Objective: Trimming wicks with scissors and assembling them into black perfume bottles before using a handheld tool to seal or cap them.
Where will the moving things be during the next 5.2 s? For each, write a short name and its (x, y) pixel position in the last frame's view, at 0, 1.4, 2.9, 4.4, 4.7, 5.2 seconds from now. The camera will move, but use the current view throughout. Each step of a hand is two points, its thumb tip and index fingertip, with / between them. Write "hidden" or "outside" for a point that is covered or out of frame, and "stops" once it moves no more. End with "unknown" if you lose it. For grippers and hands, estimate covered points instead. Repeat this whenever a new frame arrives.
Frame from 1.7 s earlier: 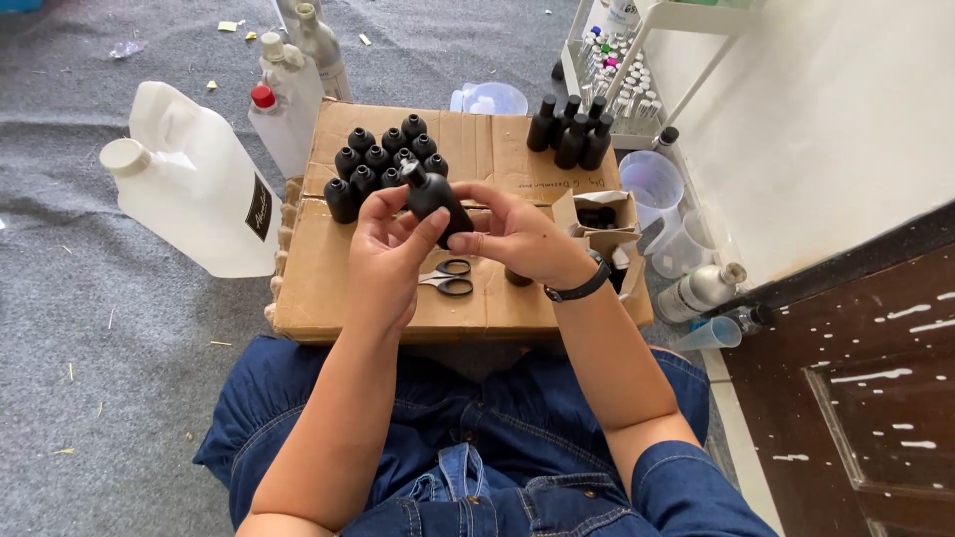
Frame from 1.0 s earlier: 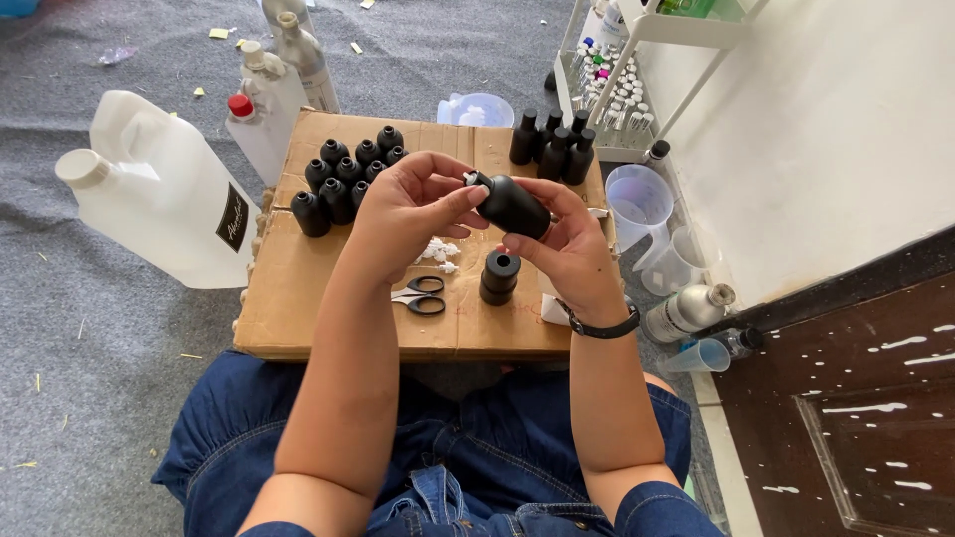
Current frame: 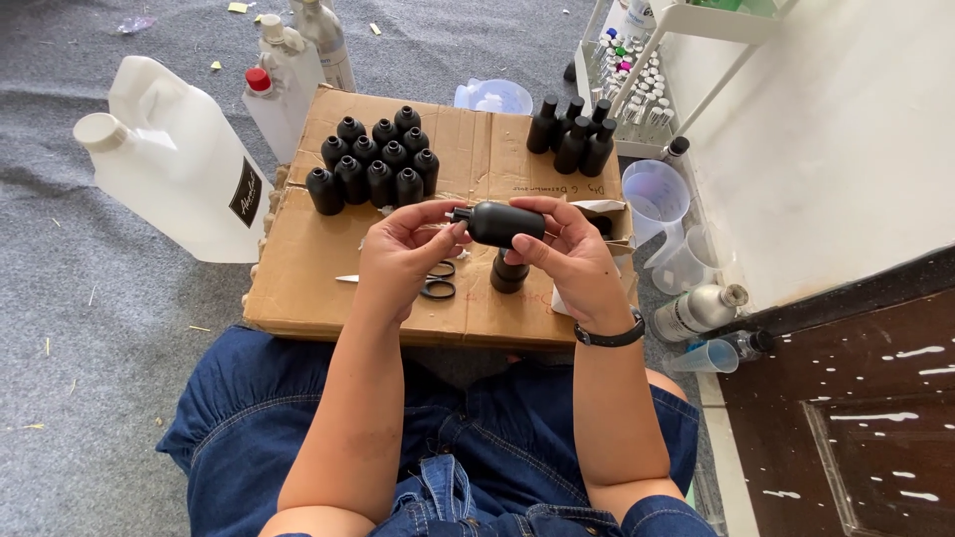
right hand: (518, 240)/(519, 198) (517, 247)/(528, 197) (511, 257)/(528, 200) (497, 259)/(520, 204) (500, 254)/(520, 203) (508, 247)/(526, 196)

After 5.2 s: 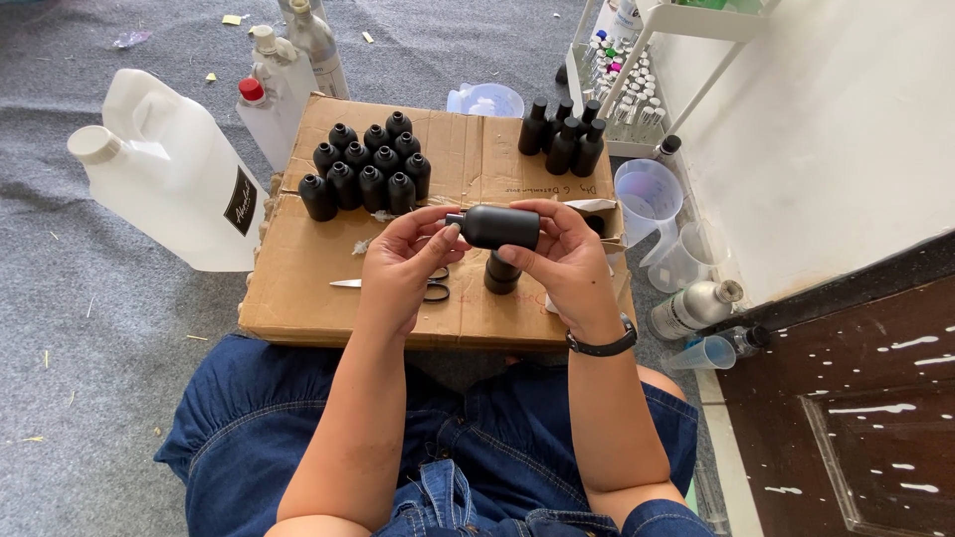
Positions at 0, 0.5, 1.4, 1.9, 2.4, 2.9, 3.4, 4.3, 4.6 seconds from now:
right hand: (499, 252)/(517, 200) (500, 254)/(519, 199) (515, 239)/(521, 199) (522, 233)/(522, 202) (516, 238)/(520, 200) (505, 254)/(519, 200) stops

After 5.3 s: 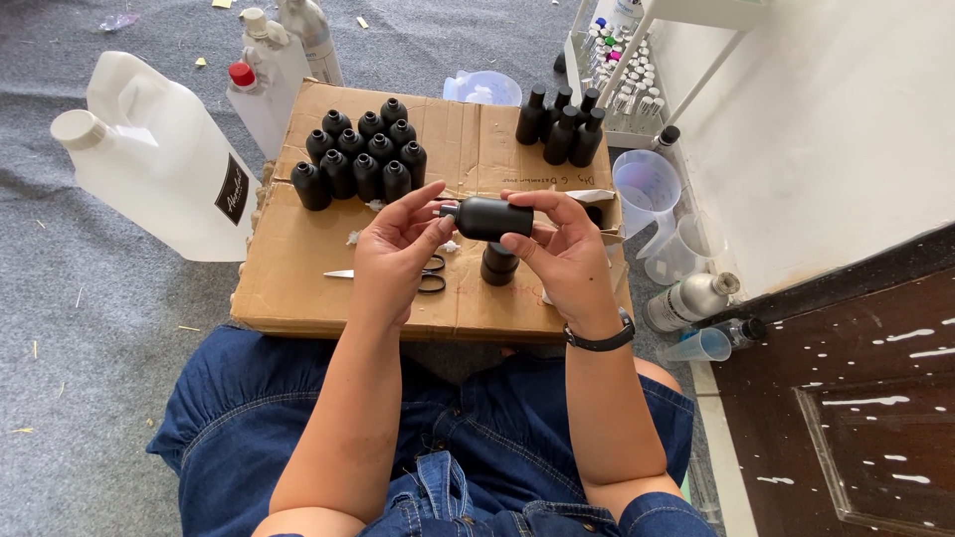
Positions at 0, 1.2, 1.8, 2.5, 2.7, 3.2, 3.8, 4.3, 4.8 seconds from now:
matte black perfume bottle: (492, 219) (492, 219) (490, 218) (481, 222) (478, 222) (458, 226) (408, 246) (324, 240) (292, 250)
black-handled scissors: (421, 276) (421, 276) (421, 276) (421, 276) (421, 276) (421, 276) (421, 276) (421, 276) (394, 261)
left hand: (450, 222)/(438, 186) (447, 221)/(438, 194) (446, 219)/(439, 193) (439, 217)/(432, 191) (439, 216)/(429, 187) (411, 207)/(409, 194) (388, 214)/(413, 207) (287, 213)/(326, 201) (252, 221)/(293, 207)
right hand: (503, 237)/(516, 197) (491, 249)/(510, 198) (498, 241)/(520, 184) (478, 252)/(494, 204) (475, 251)/(489, 212) (447, 268)/(447, 238) (404, 276)/(403, 241) (430, 243)/(417, 226) (416, 282)/(426, 259)

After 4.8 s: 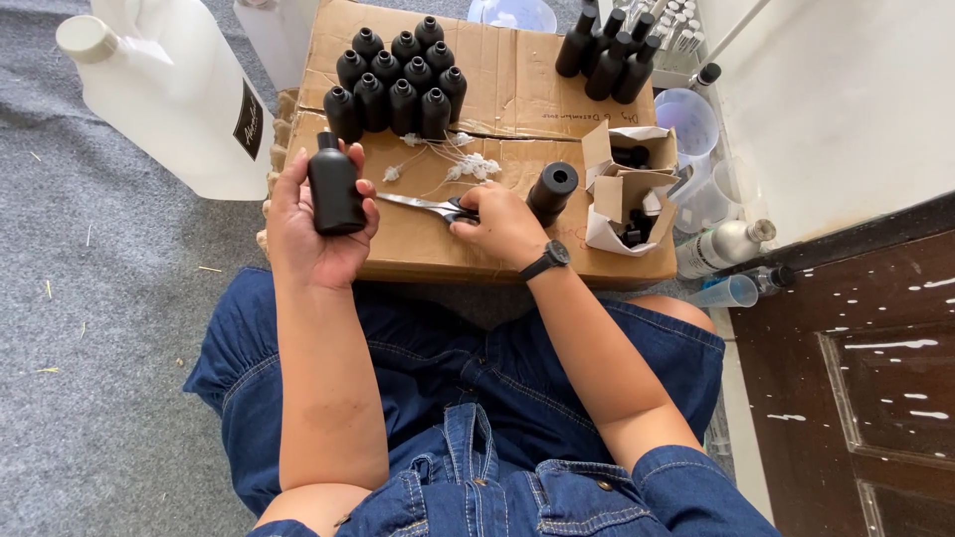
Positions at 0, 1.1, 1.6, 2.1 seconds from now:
matte black perfume bottle: (336, 189) (366, 189) (432, 203) (445, 207)
black-handled scissors: (433, 206) (416, 199) (390, 196) (390, 196)
left hand: (294, 155)/(335, 142) (358, 158)/(364, 147) (461, 210)/(445, 186) (467, 216)/(456, 187)
right hand: (456, 229)/(465, 206) (463, 201)/(450, 187) (641, 169)/(636, 160) (613, 229)/(613, 218)

